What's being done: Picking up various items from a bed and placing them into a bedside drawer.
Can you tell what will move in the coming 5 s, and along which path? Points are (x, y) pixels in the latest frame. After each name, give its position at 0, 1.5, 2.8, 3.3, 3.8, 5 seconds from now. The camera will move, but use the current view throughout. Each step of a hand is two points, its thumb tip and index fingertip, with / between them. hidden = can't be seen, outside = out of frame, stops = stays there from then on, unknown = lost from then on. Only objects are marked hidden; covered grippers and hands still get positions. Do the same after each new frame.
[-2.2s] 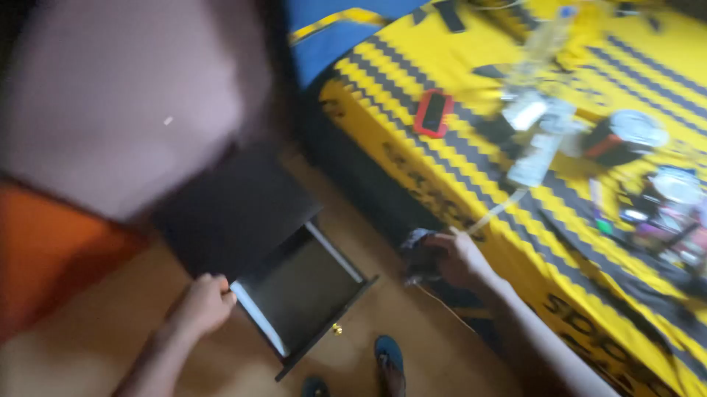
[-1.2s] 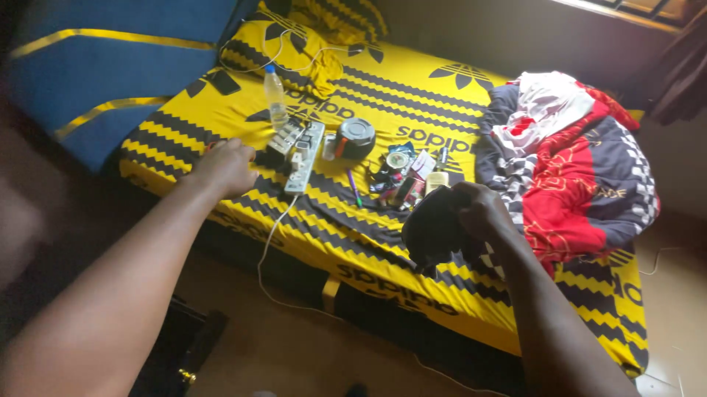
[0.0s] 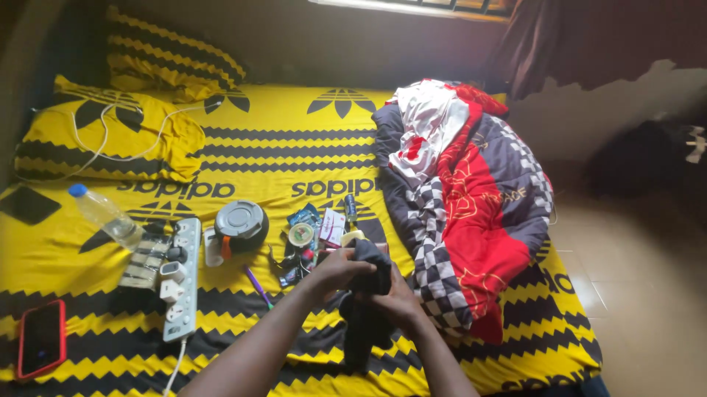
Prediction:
dark cloth: (367, 303) (330, 265) (297, 381) (286, 347) outside outside
yellow lotion bottle: (353, 241) (309, 291) (269, 372) outside outside outside
left hand: (371, 267)/(377, 258) (309, 268)/(327, 273) outside/(295, 357) outside/(260, 378) outside outside
right hand: (362, 299)/(376, 258) (342, 275)/(332, 244) (290, 338)/(287, 304) (271, 318)/(258, 295) (232, 391)/(218, 367) outside

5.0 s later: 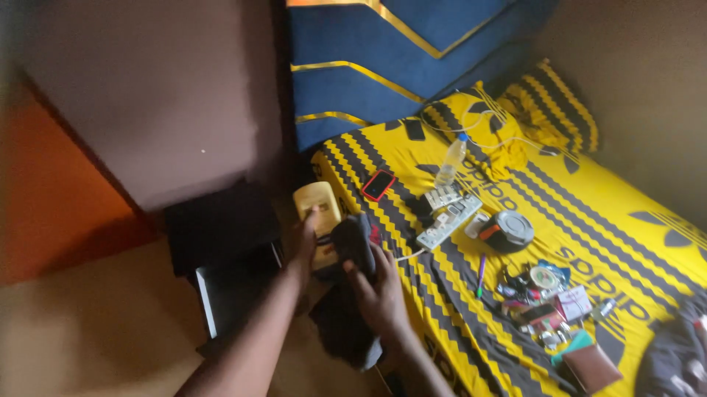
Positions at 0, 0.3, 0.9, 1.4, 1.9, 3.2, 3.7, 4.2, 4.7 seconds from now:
dark cloth: (349, 292) (381, 225) (345, 247) (266, 290) (235, 303) (311, 270) (414, 270) (567, 324) outside
yellow lotion bottle: (319, 224) (328, 236) (309, 251) (245, 274) (220, 291) (213, 275) (220, 284) stops
left hand: (320, 210)/(330, 224) (322, 222)/(339, 226) (298, 235)/(315, 237) (241, 270)/(251, 277) (213, 329)/(210, 336) (234, 294)/(230, 286) (282, 229)/(281, 214) (389, 187)/(393, 164) (458, 189)/(468, 166)
right hand: (342, 267)/(356, 242) (366, 247)/(386, 223) (349, 217)/(358, 206) (247, 270)/(253, 262) (226, 293)/(234, 285) (305, 262)/(313, 257) (409, 261)/(417, 247) (564, 310)/(580, 296) (642, 382)/(664, 374)

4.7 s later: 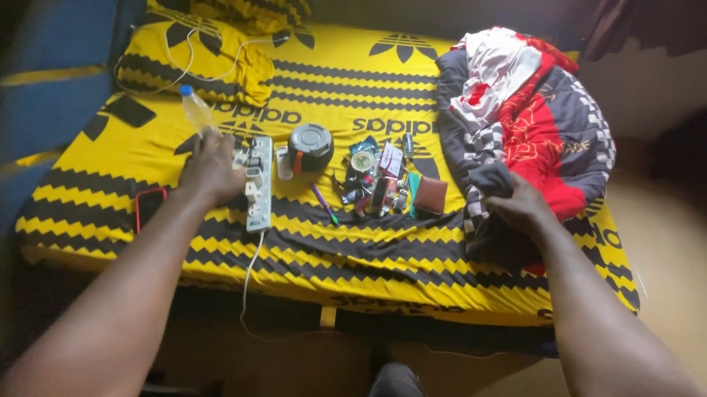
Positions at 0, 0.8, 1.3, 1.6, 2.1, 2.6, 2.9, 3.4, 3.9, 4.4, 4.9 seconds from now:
dark cloth: (497, 215) (443, 197) (435, 209) (418, 213) (360, 155) (280, 218) (251, 224) (337, 194) (354, 184) (325, 269) (226, 334)
brown leather wallet: (430, 195) (425, 188) (410, 201) (397, 210) (292, 198) (248, 227) (221, 216) (276, 183) (322, 155) (258, 212) (131, 325)
left hand: (245, 170)/(229, 136) (317, 182)/(309, 179) (308, 204)/(300, 202) (354, 203)/(341, 199) (274, 174)/(304, 177) (210, 173)/(272, 158) (211, 150)/(268, 152) (324, 184)/(331, 155) (319, 148)/(310, 139) (212, 203)/(216, 200) (152, 324)/(140, 316)
right hand: (486, 202)/(490, 183) (443, 177)/(435, 169) (436, 198)/(430, 193) (421, 209)/(409, 197) (338, 129)/(323, 114) (253, 174)/(249, 153) (234, 213)/(227, 178) (334, 139)/(336, 116) (349, 133)/(348, 108) (290, 213)/(279, 196) (172, 301)/(172, 278)

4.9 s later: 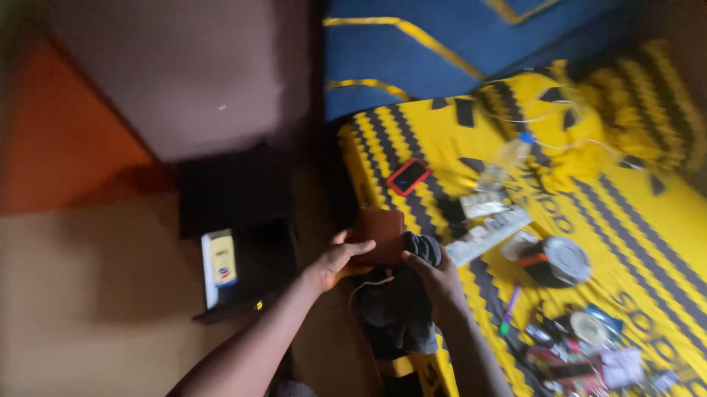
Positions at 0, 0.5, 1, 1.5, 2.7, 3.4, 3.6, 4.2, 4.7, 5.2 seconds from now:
dark cloth: (398, 303) (287, 257) (285, 238) (306, 253) (512, 366) outside outside (599, 394) outside (643, 314)
brown leather wallet: (379, 236) (252, 281) (251, 263) (252, 259) (244, 250) stops
white and magenta medicine box: (622, 365) (622, 365) (622, 365) (622, 365) (622, 365) (622, 365) (626, 348) (629, 361) (624, 363) (531, 262)
left hand: (373, 243)/(366, 228) (248, 277)/(250, 285) (249, 268)/(247, 275) (244, 267)/(244, 269) (367, 260)/(362, 255) (526, 341)/(520, 334) (526, 333)/(519, 326) (494, 324)/(486, 317) (608, 348)/(587, 349) (532, 259)/(539, 253)
right hand: (405, 252)/(414, 238) (275, 232)/(291, 220) (277, 219)/(286, 218) (301, 240)/(311, 242) (513, 332)/(534, 331) (591, 381)/(595, 369) (611, 362)/(606, 358) (620, 360)/(629, 376) outside/(653, 396) (702, 268)/(679, 260)

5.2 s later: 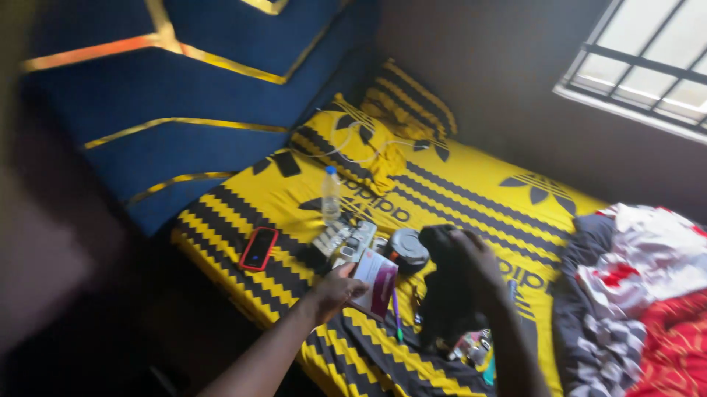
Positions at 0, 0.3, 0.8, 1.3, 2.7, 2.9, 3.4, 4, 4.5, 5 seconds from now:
dark cloth: (447, 287) (329, 303) (276, 372) outside outside outside outside (467, 379) outside (515, 347)
white and magenta medicine box: (373, 283) (305, 295) outside outside outside stops
left hand: (367, 285)/(373, 274) (300, 293)/(311, 270) outside outside outside outside outside (318, 307)/(315, 299) (362, 316)/(359, 310) (360, 325)/(352, 324)
right hand: (455, 234)/(445, 232) (313, 273)/(309, 261) (252, 349)/(245, 339) (183, 388)/(189, 375) (219, 388)/(226, 380) (221, 391)/(232, 385) (267, 379)/(275, 368) (462, 342)/(469, 334) (487, 360)/(476, 351) (514, 314)/(514, 314)

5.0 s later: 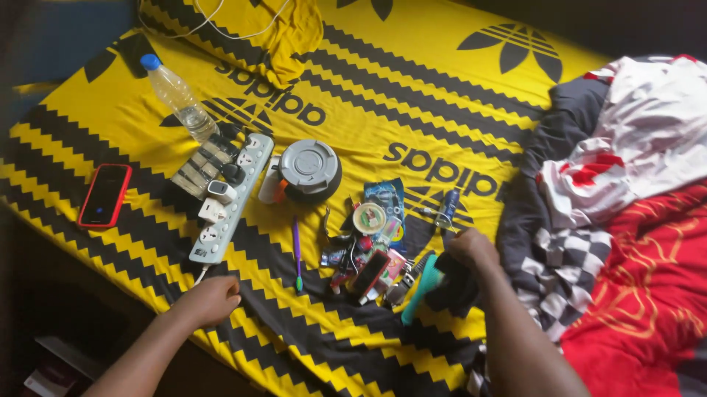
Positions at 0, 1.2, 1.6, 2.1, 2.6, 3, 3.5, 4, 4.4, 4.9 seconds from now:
dark cloth: (451, 285) (411, 339) outside outside outside outside outside outside (86, 380) (116, 375)
small pink box: (391, 269) (392, 286) (133, 371) outside outside outside outside outside (56, 356) (28, 359)
left hand: (239, 297)/(233, 294) (288, 332)/(288, 320) outside/(159, 348) (79, 384)/(100, 358) outside outside outside outside (65, 357)/(76, 360) (52, 393)/(51, 390)
right hand: (453, 246)/(455, 243) (411, 297)/(407, 283) (194, 366)/(183, 339) outside outside/(49, 383) outside outside outside (77, 358)/(92, 350) (113, 349)/(124, 338)

